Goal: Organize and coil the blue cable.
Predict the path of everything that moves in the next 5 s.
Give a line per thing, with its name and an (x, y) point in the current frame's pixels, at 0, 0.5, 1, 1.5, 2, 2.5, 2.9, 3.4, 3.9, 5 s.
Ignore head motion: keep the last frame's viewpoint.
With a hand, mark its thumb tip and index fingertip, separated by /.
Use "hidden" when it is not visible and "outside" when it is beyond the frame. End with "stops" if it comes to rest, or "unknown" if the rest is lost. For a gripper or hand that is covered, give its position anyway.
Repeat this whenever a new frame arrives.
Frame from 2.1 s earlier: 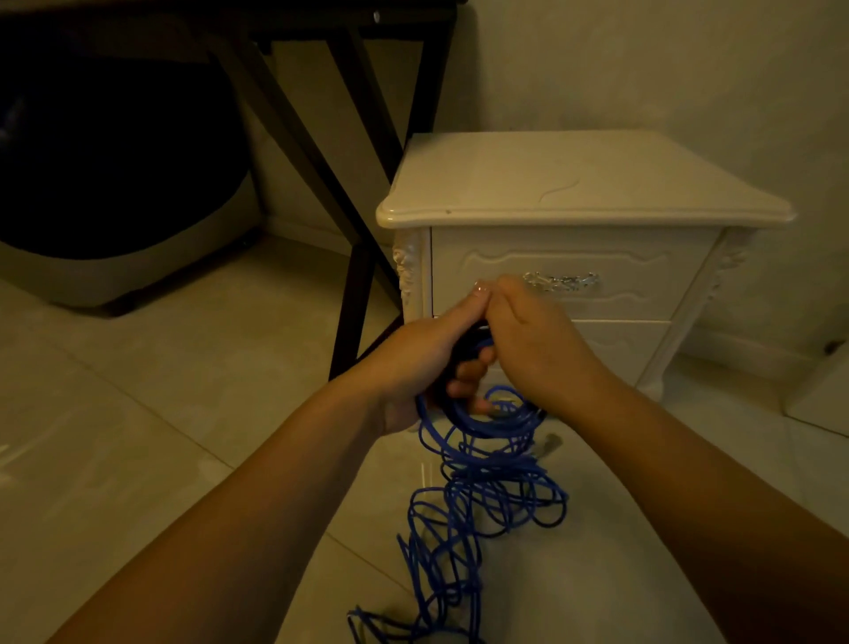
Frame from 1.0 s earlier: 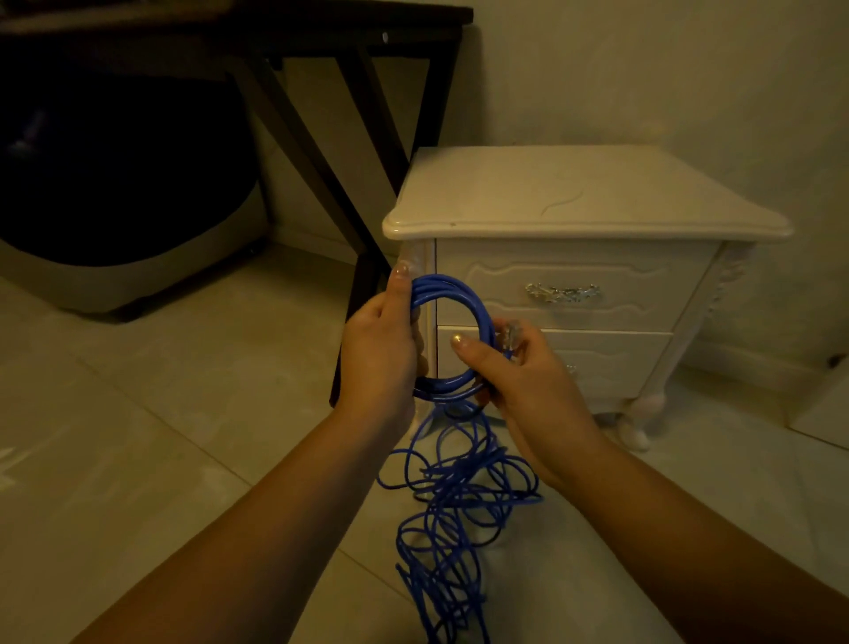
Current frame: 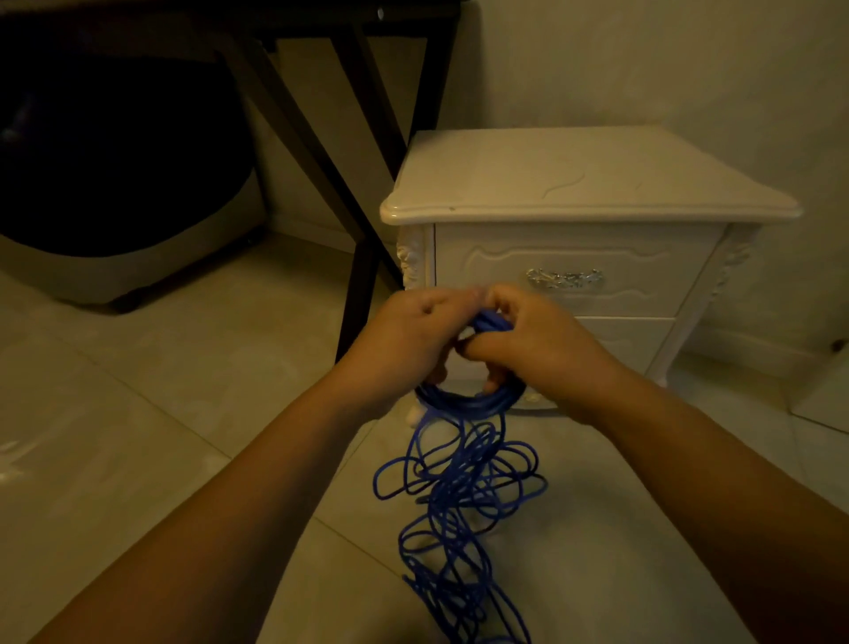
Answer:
blue ethernet cable: (464, 465) (449, 456) (484, 487) (489, 469) (460, 488) (485, 490) (516, 478) (491, 474) (503, 470) (506, 513)
left hand: (476, 282)/(463, 336) (420, 256)/(438, 292) (506, 306)/(472, 352) (369, 222)/(375, 285) (364, 252)/(394, 311) (430, 275)/(452, 313) (471, 285)/(460, 330) (397, 259)/(418, 309) (479, 302)/(467, 339) (490, 313)/(498, 350)
right hand: (460, 340)/(462, 330) (478, 299)/(501, 312) (447, 337)/(463, 346) (473, 377)/(474, 388) (426, 343)/(432, 325) (475, 322)/(491, 363) (455, 322)/(466, 364) (441, 354)/(442, 368) (472, 330)/(481, 362) (485, 358)/(470, 354)

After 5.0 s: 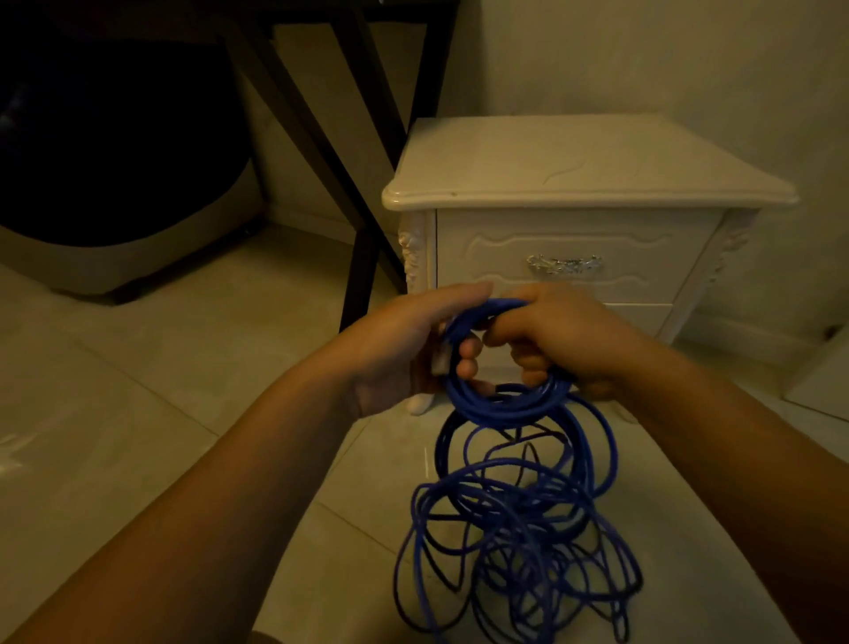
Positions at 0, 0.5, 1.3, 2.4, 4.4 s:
blue ethernet cable: (511, 485) (521, 463) (537, 449) (518, 389) hidden
left hand: (495, 291)/(503, 328) (463, 257)/(491, 304) (551, 376)/(520, 366) (446, 384)/(457, 349) unknown
right hand: (489, 337)/(474, 334) (512, 290)/(510, 295) (587, 240)/(584, 244) (692, 200)/(710, 199) unknown

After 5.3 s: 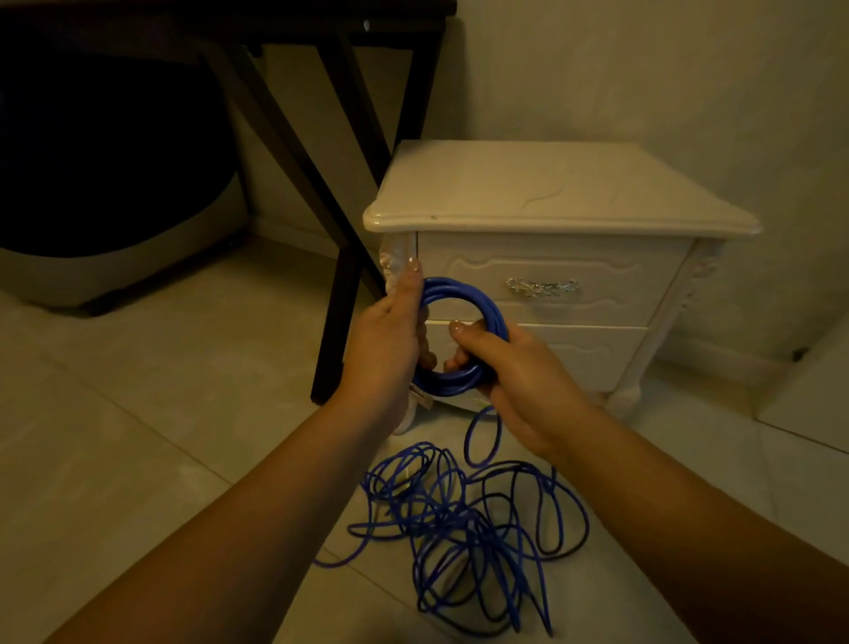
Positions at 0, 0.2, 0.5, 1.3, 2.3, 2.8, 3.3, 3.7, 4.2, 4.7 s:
blue ethernet cable: (458, 478) (459, 478) (456, 488) (452, 477) (449, 489) (447, 475) (445, 468) (443, 474) (432, 474) (427, 469)
left hand: (411, 261)/(426, 320) (424, 277)/(447, 326) (493, 331)/(474, 339) (408, 264)/(413, 303) (495, 338)/(463, 367) (417, 263)/(417, 308) (446, 292)/(472, 301) (496, 343)/(471, 339) (457, 288)/(442, 320) (437, 273)/(446, 305)
right hand: (452, 328)/(457, 342) (475, 329)/(479, 348) (468, 339)/(464, 348) (474, 297)/(446, 312) (458, 358)/(465, 369) (442, 347)/(457, 352) (494, 326)/(485, 338) (479, 344)/(476, 345) (454, 335)/(457, 325) (466, 316)/(459, 318)

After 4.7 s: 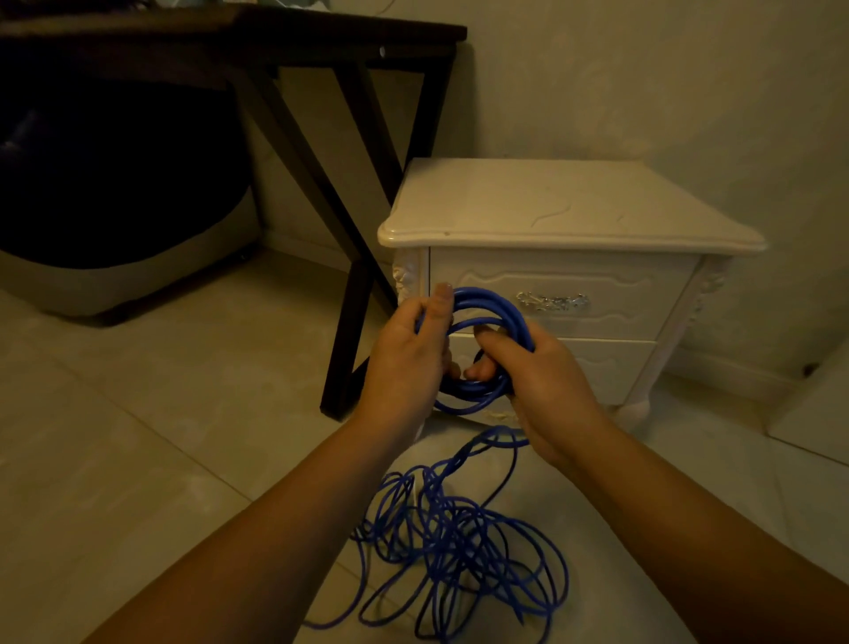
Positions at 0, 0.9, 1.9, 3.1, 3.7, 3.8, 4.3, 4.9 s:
blue ethernet cable: (444, 478) (441, 491) (507, 420) (446, 471) (438, 500) (440, 500) (443, 480) (443, 470)
left hand: (455, 288)/(463, 319) (465, 327)/(471, 337) (504, 435)/(510, 452) (458, 384)/(446, 393) (491, 393)/(489, 395) (481, 389)/(482, 363) (450, 330)/(461, 330) (442, 302)/(458, 319)
right hand: (482, 330)/(474, 331) (465, 351)/(460, 338) (548, 285)/(543, 273) (549, 396)/(547, 387) (464, 422)/(450, 409) (463, 416)/(448, 384) (533, 324)/(525, 328) (469, 334)/(451, 363)

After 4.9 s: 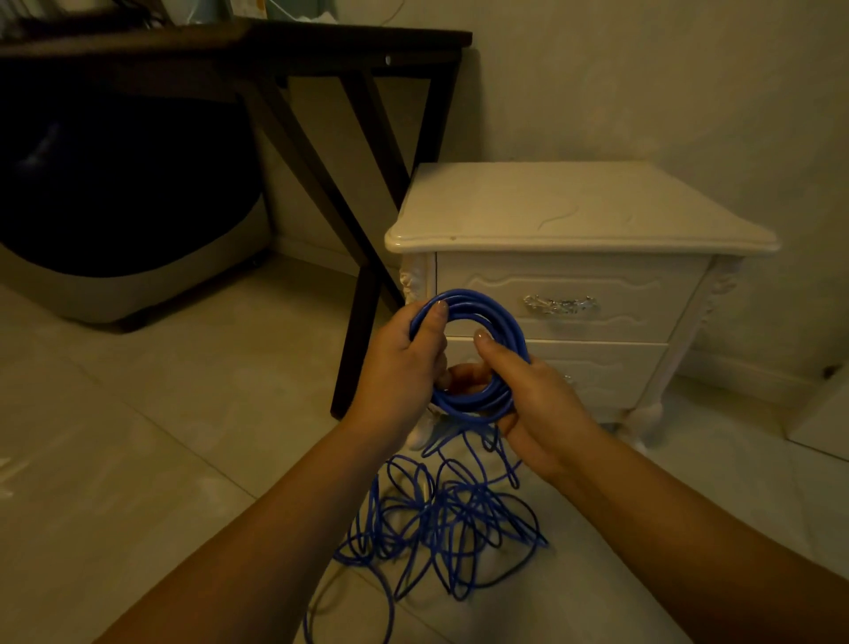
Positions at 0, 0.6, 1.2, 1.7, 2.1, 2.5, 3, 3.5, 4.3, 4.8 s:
blue ethernet cable: (448, 475) (447, 480) (428, 484) (465, 474) (460, 470) (460, 474) (462, 497) (458, 473) (458, 491) (456, 480)
left hand: (447, 307)/(463, 324) (506, 360)/(472, 385) (365, 273)/(390, 322) (414, 310)/(439, 349) (427, 305)/(453, 338) (403, 323)/(425, 356) (508, 361)/(482, 380) (445, 303)/(447, 340) (501, 335)/(488, 389) (439, 305)/(436, 344)
right hand: (473, 339)/(456, 368) (469, 370)/(478, 373) (437, 367)/(439, 360) (472, 341)/(480, 358) (487, 322)/(471, 316) (460, 338)/(459, 349) (462, 378)/(475, 371) (458, 360)/(460, 353) (467, 383)/(471, 369) (464, 357)/(476, 380)

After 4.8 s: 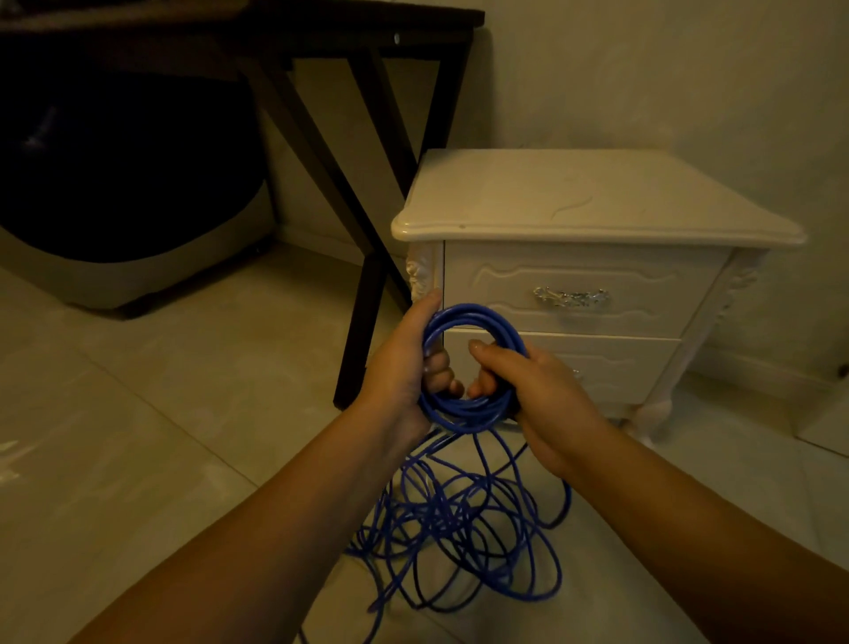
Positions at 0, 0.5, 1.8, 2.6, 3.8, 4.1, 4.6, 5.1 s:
blue ethernet cable: (464, 478) (467, 488) (469, 499) (463, 484) (495, 463) (478, 499) (476, 503) (485, 464)
left hand: (449, 295)/(445, 336) (518, 361)/(495, 370) (513, 358)/(483, 374) (485, 302)/(480, 334) (468, 335)/(422, 359) (495, 343)/(463, 364) (505, 353)/(488, 397) (385, 245)/(394, 291)
right hand: (474, 351)/(486, 374) (481, 373)/(487, 384) (483, 367)/(483, 377) (486, 356)/(481, 371) (544, 346)/(558, 359) (479, 429)/(470, 414) (495, 377)/(460, 404) (590, 331)/(575, 350)

